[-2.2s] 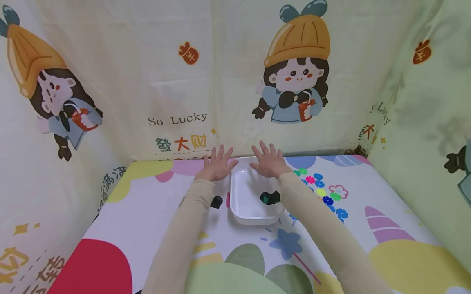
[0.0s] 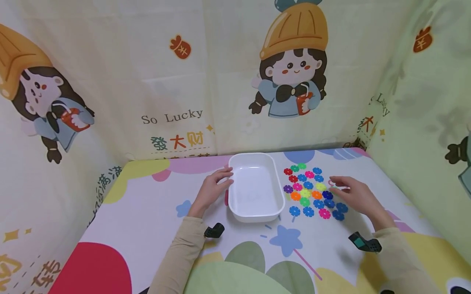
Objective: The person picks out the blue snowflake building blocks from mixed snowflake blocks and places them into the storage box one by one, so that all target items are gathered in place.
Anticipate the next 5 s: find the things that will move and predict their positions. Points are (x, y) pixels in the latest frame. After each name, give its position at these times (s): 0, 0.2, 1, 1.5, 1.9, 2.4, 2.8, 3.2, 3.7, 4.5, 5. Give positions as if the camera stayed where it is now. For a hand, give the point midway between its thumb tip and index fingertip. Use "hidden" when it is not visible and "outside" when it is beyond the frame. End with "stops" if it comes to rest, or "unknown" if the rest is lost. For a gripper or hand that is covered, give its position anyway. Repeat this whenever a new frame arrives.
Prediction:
blue snowflake block: (341, 207) (341, 207) (341, 207) (342, 207) (343, 207) (345, 207) (345, 208) (342, 204) (330, 189) (295, 168) (274, 160)
right hand: (331, 186) (336, 197) (342, 210) (343, 211) (342, 211) (343, 212) (344, 213) (344, 208) (331, 192) (297, 171) (275, 163)

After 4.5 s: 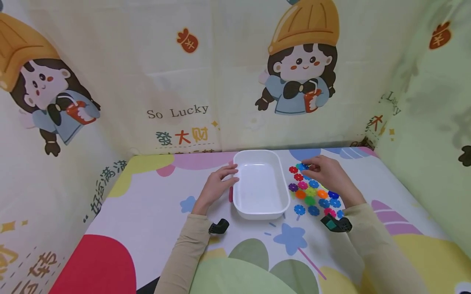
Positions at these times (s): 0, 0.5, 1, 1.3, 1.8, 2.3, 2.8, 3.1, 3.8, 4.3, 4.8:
blue snowflake block: (302, 167) (281, 159) (260, 158) (254, 160) (248, 164) (248, 169) (247, 171) (246, 171) stops
right hand: (304, 170) (281, 162) (259, 160) (252, 162) (247, 166) (247, 171) (246, 173) stops

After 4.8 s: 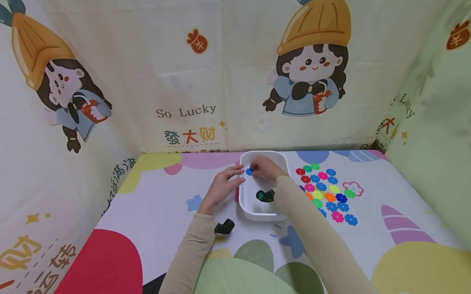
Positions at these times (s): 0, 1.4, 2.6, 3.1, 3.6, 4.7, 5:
right hand: (249, 172) (278, 169) (352, 217) (350, 221) stops

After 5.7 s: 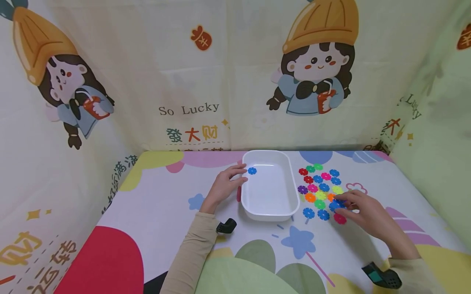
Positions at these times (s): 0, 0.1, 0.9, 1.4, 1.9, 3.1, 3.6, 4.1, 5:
blue snowflake block: (340, 203) (334, 199) (292, 171) (275, 161) (262, 159) (261, 170) stops
right hand: (337, 209) (333, 205) (292, 174) (275, 164) (261, 160) (261, 171) stops

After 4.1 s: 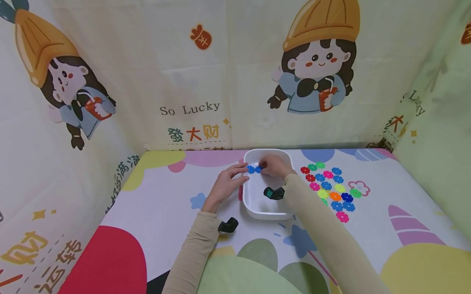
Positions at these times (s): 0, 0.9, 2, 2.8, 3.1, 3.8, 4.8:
right hand: (259, 170) (260, 170) (274, 162) (334, 189) (345, 202) (355, 214) (351, 212)

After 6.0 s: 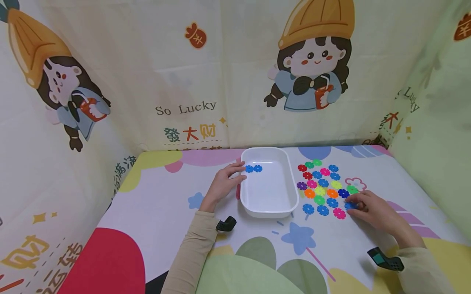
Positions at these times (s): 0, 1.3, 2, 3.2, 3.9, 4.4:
blue snowflake block: (350, 205) (333, 189) (288, 157) (264, 160) (265, 163) (267, 165)
right hand: (349, 211) (333, 194) (288, 160) (264, 162) (265, 165) (268, 168)

